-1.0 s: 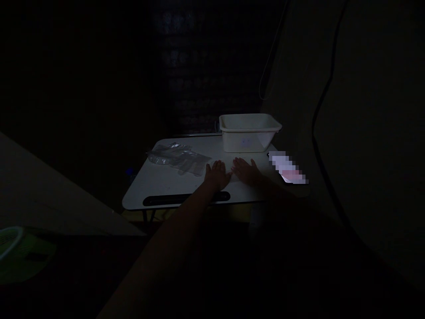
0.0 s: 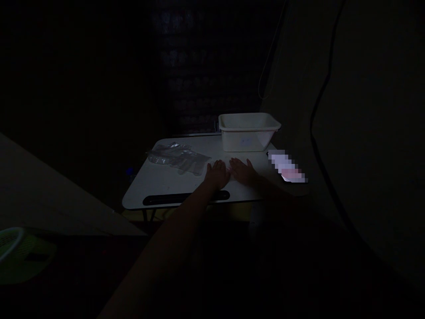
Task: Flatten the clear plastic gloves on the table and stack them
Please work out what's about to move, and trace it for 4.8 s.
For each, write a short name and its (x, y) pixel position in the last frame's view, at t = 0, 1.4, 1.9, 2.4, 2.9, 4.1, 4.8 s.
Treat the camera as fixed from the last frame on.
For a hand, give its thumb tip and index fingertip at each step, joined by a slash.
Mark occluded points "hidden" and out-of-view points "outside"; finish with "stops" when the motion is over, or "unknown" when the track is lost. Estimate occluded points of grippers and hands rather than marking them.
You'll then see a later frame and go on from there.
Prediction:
right hand: (229, 170)/(228, 163) (231, 169)/(230, 163) (242, 168)/(241, 163) (229, 168)/(228, 161) (233, 168)/(232, 161) (241, 163)/(242, 157) (232, 168)/(232, 161)

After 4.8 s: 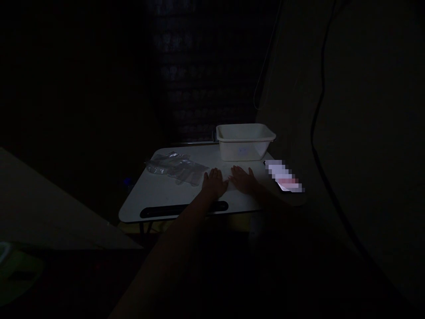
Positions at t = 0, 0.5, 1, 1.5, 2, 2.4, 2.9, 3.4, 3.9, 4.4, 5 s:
right hand: (230, 178)/(230, 170) (236, 174)/(235, 168) (228, 177)/(227, 171) (234, 175)/(235, 169) (227, 178)/(227, 171) (237, 176)/(236, 170) (228, 176)/(228, 169) (237, 177)/(237, 169) (234, 175)/(233, 168) (227, 179)/(226, 172) (244, 178)/(239, 174)

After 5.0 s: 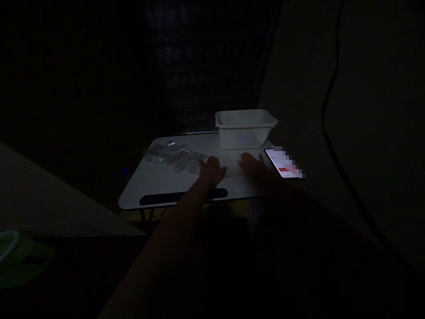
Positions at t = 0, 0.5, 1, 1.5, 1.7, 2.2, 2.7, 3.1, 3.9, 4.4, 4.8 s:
right hand: (244, 166)/(238, 162) (225, 165)/(223, 160) (234, 165)/(232, 159) (238, 162)/(236, 159) (227, 163)/(226, 158) (231, 165)/(230, 159) (237, 162)/(237, 157) (228, 164)/(227, 158) (236, 165)/(235, 160) (230, 161)/(230, 155) (226, 166)/(226, 160)

